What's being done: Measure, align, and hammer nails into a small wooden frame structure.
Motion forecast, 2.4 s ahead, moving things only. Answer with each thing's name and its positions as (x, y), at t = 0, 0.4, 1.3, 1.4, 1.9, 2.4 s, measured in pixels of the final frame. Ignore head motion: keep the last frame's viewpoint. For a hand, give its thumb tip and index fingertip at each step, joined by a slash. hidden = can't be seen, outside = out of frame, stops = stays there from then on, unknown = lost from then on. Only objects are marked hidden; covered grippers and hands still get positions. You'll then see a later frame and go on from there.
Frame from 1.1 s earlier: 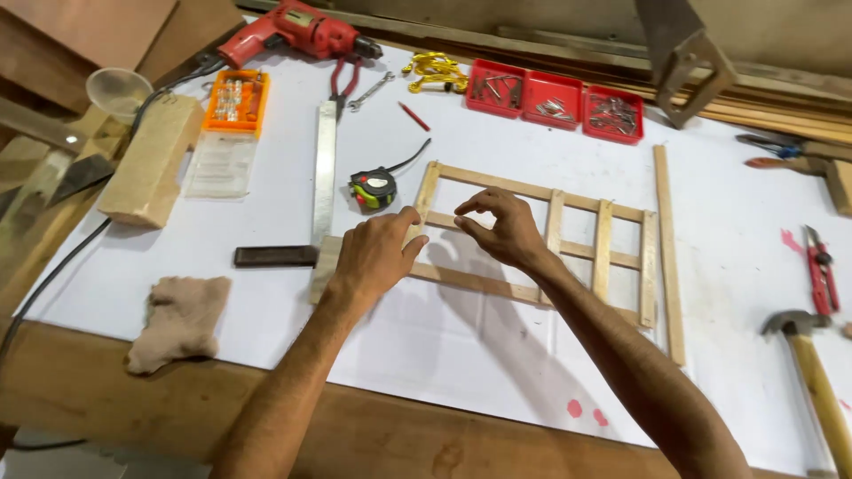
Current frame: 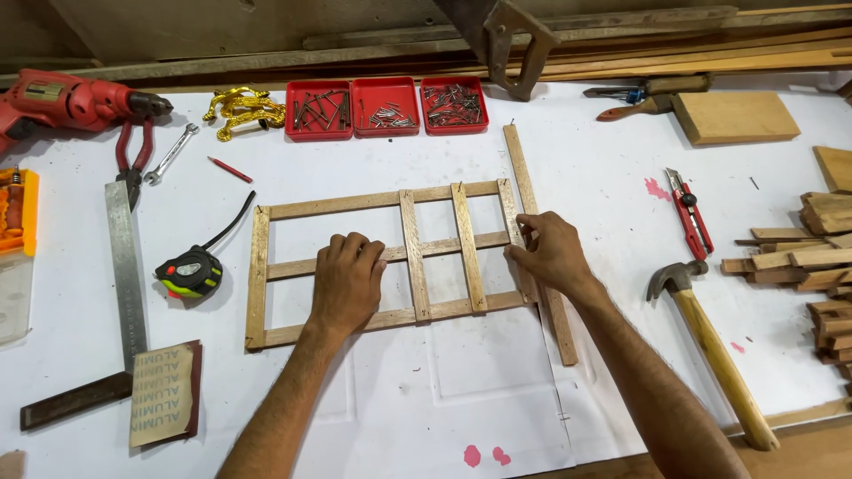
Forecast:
wooden lattice frame: (393, 255) (389, 249) (387, 249) (387, 247) (390, 253) (374, 250)
left hand: (384, 264)/(380, 252) (381, 254)/(378, 243) (383, 249)/(389, 233) (400, 245)/(409, 230) (493, 268)/(491, 247) (377, 257)/(378, 250)
right hand: (508, 252)/(518, 220) (505, 247)/(516, 217) (541, 231)/(550, 218) (543, 240)/(555, 228) (534, 258)/(549, 238) (497, 267)/(511, 258)

